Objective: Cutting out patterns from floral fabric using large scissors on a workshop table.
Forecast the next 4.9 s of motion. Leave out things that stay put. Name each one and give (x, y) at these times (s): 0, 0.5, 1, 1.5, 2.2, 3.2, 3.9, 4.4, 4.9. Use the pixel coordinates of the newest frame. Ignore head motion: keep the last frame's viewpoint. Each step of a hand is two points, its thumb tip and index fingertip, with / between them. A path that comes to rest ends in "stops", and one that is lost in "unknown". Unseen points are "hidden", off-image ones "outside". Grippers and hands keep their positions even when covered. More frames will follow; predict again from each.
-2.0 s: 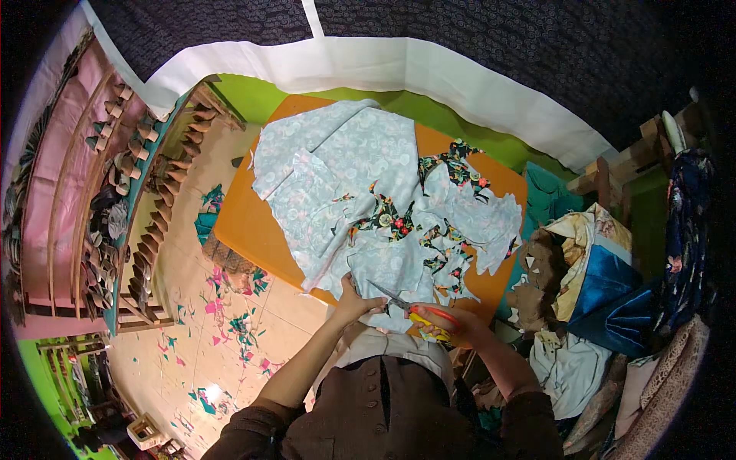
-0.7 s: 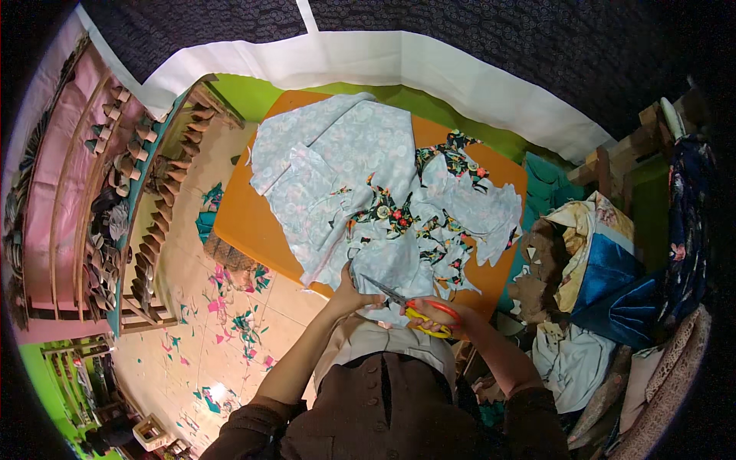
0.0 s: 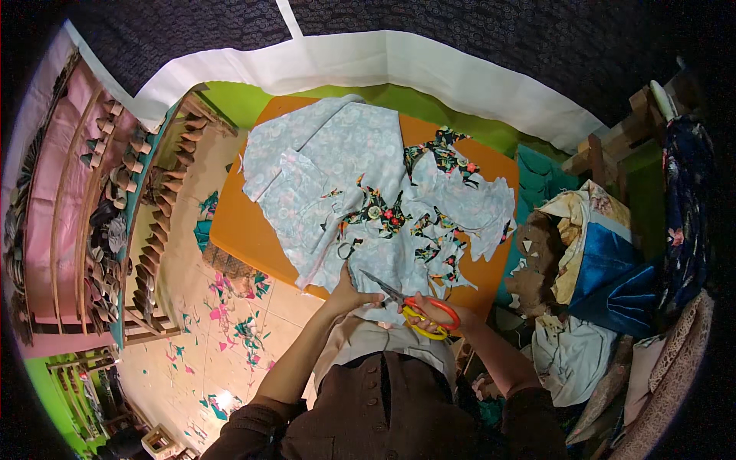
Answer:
large scissors with red and yellow handles: (406, 302) (401, 302) (404, 303) (410, 297) (411, 291) (402, 289) stops
left hand: (384, 297)/(352, 260) (386, 300)/(355, 259) (395, 301)/(366, 261) (375, 256)/(375, 254) (379, 264)/(376, 274) (382, 271)/(369, 257) (388, 282)/(371, 262) (378, 249)/(368, 243) (384, 256)/(378, 258)
right hand: (416, 295)/(402, 316) (415, 291)/(395, 313) (419, 288)/(404, 322) (425, 285)/(404, 305) (417, 280)/(404, 300) (411, 288)/(394, 299) (416, 284)/(389, 303) (418, 277)/(397, 294) (413, 279)/(391, 295)

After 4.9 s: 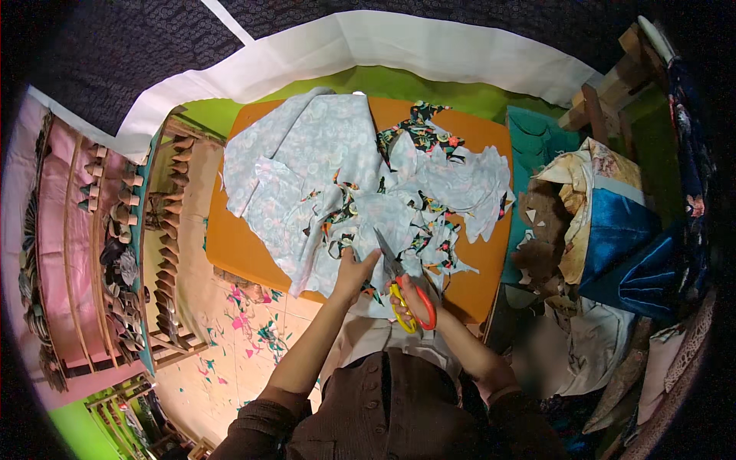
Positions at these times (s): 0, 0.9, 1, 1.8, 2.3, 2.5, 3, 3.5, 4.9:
large scissors with red and yellow handles: (399, 278) (394, 277) (394, 277) (406, 277) (401, 281) (393, 281) (387, 284) (387, 291) (392, 286)
left hand: (374, 251)/(370, 252) (374, 257)/(370, 262) (375, 259)/(372, 263) (356, 268)/(359, 265) (357, 252)/(358, 255) (357, 253)/(358, 254) (357, 258)/(358, 257) (346, 259)/(348, 257) (352, 251)/(354, 249)
right hand: (406, 272)/(388, 290) (405, 270)/(379, 290) (405, 269)/(380, 289) (416, 268)/(397, 288) (406, 279)/(394, 290) (399, 279)/(388, 292) (392, 287)/(379, 291) (396, 287)/(382, 296) (403, 279)/(384, 290)

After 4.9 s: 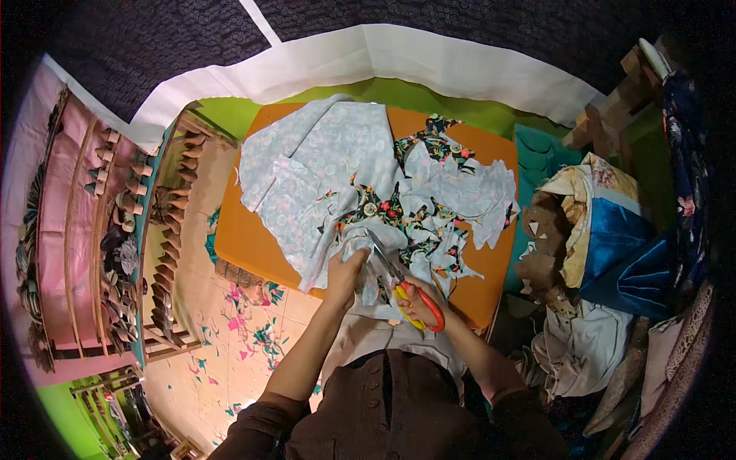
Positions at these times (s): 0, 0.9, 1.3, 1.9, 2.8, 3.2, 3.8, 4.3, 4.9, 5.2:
large scissors with red and yellow handles: (403, 285) (406, 280) (414, 275) (430, 249) (464, 208) (451, 192) (461, 243) (462, 242) (466, 238) (474, 241)
small pale floral fabric piece: hidden (367, 281) (377, 278) (390, 255) (423, 249) (444, 258) (388, 187) (374, 141) (392, 134) (398, 128)
large floral fabric sheet: (345, 197) (340, 195) (345, 193) (322, 193) stops
left hand: (366, 250)/(367, 248) (363, 255)/(365, 253) (373, 258)/(372, 256) (382, 236)/(392, 246) (370, 226)/(416, 240) (451, 273)/(437, 282) (413, 208)/(397, 216) (431, 173)/(400, 184) (444, 168)/(411, 178) (447, 163)/(414, 173)
right hand: (414, 277)/(393, 290) (417, 275)/(397, 286) (429, 267)/(404, 282) (419, 262)/(417, 252) (447, 232)/(448, 205) (436, 220)/(432, 201) (451, 257)/(447, 236) (450, 257)/(447, 232) (468, 233)/(447, 225) (477, 259)/(455, 225)

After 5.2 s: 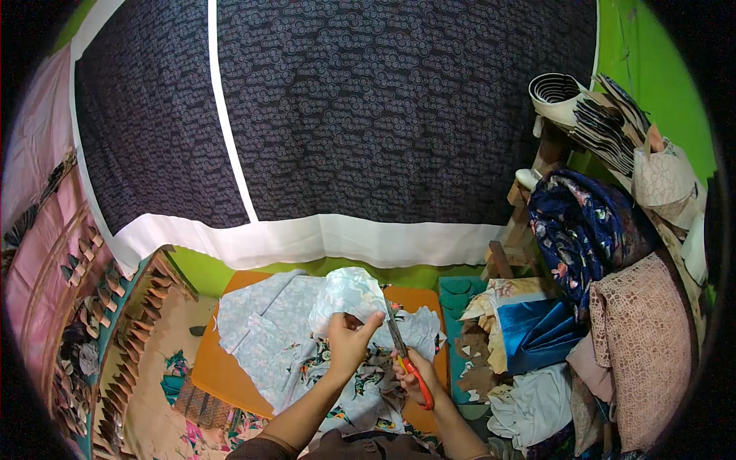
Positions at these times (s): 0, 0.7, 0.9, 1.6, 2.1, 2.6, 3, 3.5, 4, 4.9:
large scissors with red and yellow handles: (405, 358) (410, 359) (409, 362) (416, 366) (418, 368) (420, 371) (413, 373) (408, 373) (412, 374) (405, 377)
small pale floral fabric piece: (348, 297) (355, 297) (351, 300) (367, 304) (371, 306) (371, 313) (361, 317) (357, 319) (364, 319) (353, 323)
left hand: (379, 314)/(360, 323) (386, 318)/(366, 325) (382, 322)/(361, 325) (394, 333)/(371, 329) (398, 336)/(377, 328) (397, 349)/(374, 338) (391, 335)/(370, 334) (389, 337)/(366, 337) (394, 341)/(371, 340) (378, 338)/(365, 335)
right hand: (407, 364)/(392, 353) (418, 357)/(397, 356) (421, 367)/(394, 361) (431, 384)/(402, 366) (437, 381)/(404, 370) (429, 377)/(405, 374) (423, 369)/(399, 374) (418, 368)/(398, 374) (420, 372)/(399, 377) (410, 386)/(393, 379)

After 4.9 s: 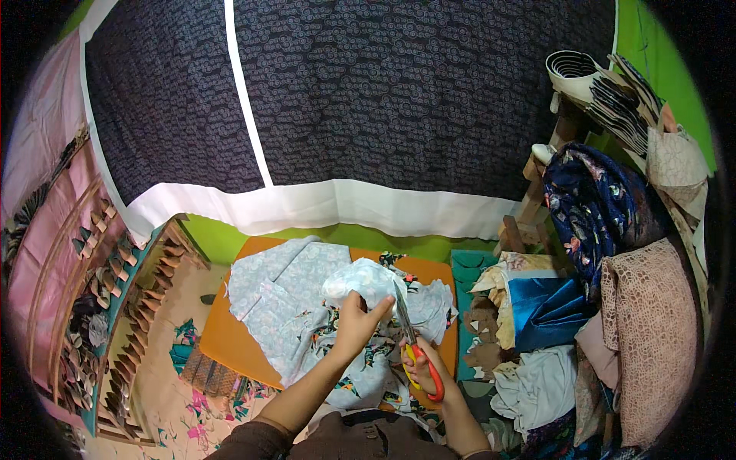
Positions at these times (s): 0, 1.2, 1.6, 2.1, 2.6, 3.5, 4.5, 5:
left hand: (389, 302)/(376, 298) (383, 314)/(366, 305) (384, 305)/(364, 310) (391, 307)/(368, 315) (393, 313)/(363, 314) (394, 304)/(377, 300) (399, 308)/(381, 309) (391, 309)/(370, 309)
right hand: (419, 352)/(401, 346) (409, 350)/(397, 347) (413, 346)/(396, 350) (419, 355)/(399, 350) (430, 350)/(402, 345) (413, 352)/(399, 349) (415, 360)/(404, 350) (416, 367)/(404, 351)

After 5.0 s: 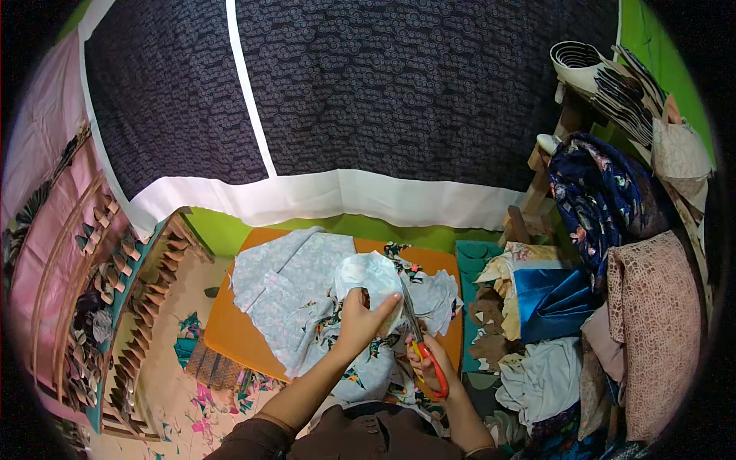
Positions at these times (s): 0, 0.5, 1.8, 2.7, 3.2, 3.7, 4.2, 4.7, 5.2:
large scissors with red and yellow handles: (420, 342) (412, 347) (390, 342) (376, 335) (377, 336) (373, 336) (369, 333) stops
small pale floral fabric piece: (369, 281) (361, 289) (348, 283) (336, 276) stops
left hand: (396, 298)/(375, 298) (386, 302)/(365, 308) (367, 311)/(344, 306) (360, 293)/(338, 304) (359, 296)/(338, 300) (352, 297)/(338, 288) (352, 300)/(337, 277) (347, 308)/(327, 262) (344, 293)/(327, 257)
right hand: (422, 357)/(409, 341) (424, 337)/(399, 347) (393, 344)/(380, 345) (380, 348)/(368, 336) (391, 339)/(369, 339) (372, 344)/(364, 332) (385, 342)/(361, 338) (379, 340)/(363, 336) (379, 328)/(364, 336)

